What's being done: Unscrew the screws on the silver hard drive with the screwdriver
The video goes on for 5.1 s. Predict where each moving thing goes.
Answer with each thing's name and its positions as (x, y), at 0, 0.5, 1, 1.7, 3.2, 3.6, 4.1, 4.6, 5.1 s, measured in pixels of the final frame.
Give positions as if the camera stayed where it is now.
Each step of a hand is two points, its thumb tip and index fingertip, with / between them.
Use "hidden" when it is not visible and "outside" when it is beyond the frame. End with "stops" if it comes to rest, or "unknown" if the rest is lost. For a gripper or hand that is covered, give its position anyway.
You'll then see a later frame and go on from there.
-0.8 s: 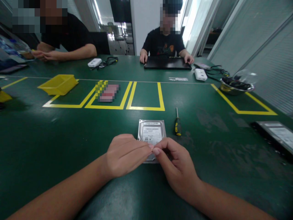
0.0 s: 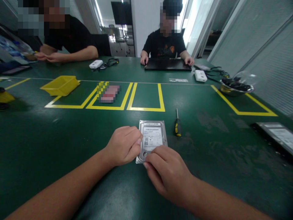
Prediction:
left hand: (140, 139)/(138, 145) (144, 138)/(145, 137) (144, 137)/(146, 137) (146, 138)/(147, 138) (145, 139)/(145, 140) stops

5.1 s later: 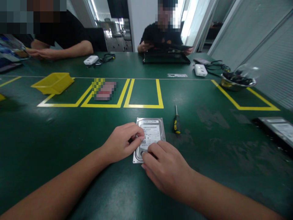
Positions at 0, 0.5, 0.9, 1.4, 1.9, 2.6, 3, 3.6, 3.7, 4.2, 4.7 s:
left hand: (141, 137)/(142, 138) (142, 138)/(142, 138) (141, 138)/(142, 139) (142, 138)/(142, 139) (142, 138)/(142, 138) (140, 131)/(141, 132) (135, 125)/(132, 134) (138, 128)/(139, 128) (138, 127)/(139, 127) (138, 131)/(137, 131) (136, 129)/(135, 129)
right hand: (145, 163)/(146, 163) (145, 163)/(145, 162) (144, 164)/(145, 162) (145, 164)/(145, 162) (145, 163)/(145, 162) (146, 164)/(146, 163) (145, 163)/(145, 162) (145, 164)/(145, 163) (145, 164)/(145, 163) (145, 164)/(144, 162) (147, 160)/(141, 154)

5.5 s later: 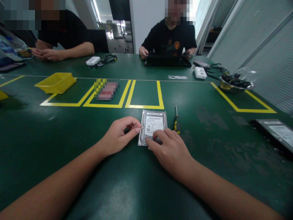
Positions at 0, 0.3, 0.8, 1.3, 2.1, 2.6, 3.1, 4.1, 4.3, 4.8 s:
left hand: (140, 129)/(141, 129) (139, 133)/(139, 132) (141, 139)/(142, 141) (140, 142)/(141, 144) (141, 142)/(142, 145) (140, 142)/(141, 144) (140, 143)/(141, 145) stops

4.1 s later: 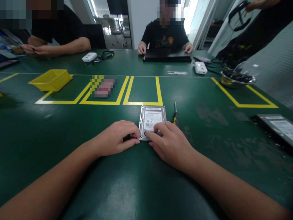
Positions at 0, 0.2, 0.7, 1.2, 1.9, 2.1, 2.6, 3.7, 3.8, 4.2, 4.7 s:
yellow and black screwdriver: (175, 119) (175, 119) (175, 119) (175, 119) (171, 117) (172, 116) (190, 96) (124, 115) (125, 115) (126, 116) (126, 118)
right hand: (152, 140)/(148, 136) (152, 140)/(147, 136) (153, 140)/(147, 135) (152, 140)/(147, 135) (174, 125)/(176, 121) (175, 122)/(174, 117) (194, 96)/(195, 89) (126, 105)/(132, 109) (125, 105)/(132, 109) (126, 107)/(132, 110) (127, 109)/(131, 109)

